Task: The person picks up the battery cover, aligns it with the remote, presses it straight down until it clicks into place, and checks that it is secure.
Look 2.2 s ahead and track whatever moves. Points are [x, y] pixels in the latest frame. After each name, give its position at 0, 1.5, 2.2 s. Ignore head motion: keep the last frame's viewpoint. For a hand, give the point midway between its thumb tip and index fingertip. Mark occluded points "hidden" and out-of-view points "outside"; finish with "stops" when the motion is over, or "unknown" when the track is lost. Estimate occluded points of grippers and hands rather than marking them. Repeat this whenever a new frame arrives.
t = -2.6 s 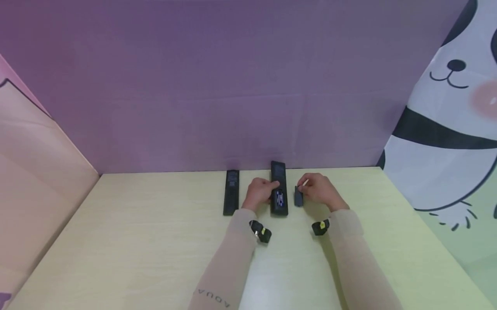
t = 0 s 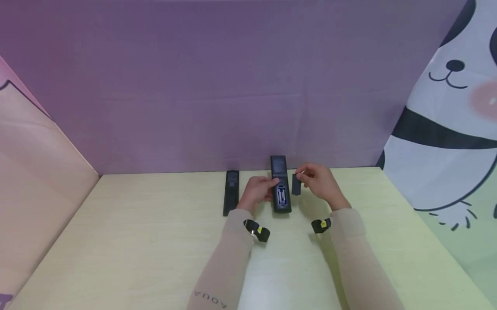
small black battery cover: [297, 184] [289, 188] [286, 190]
right hand: [298, 175] [291, 177] [288, 180]

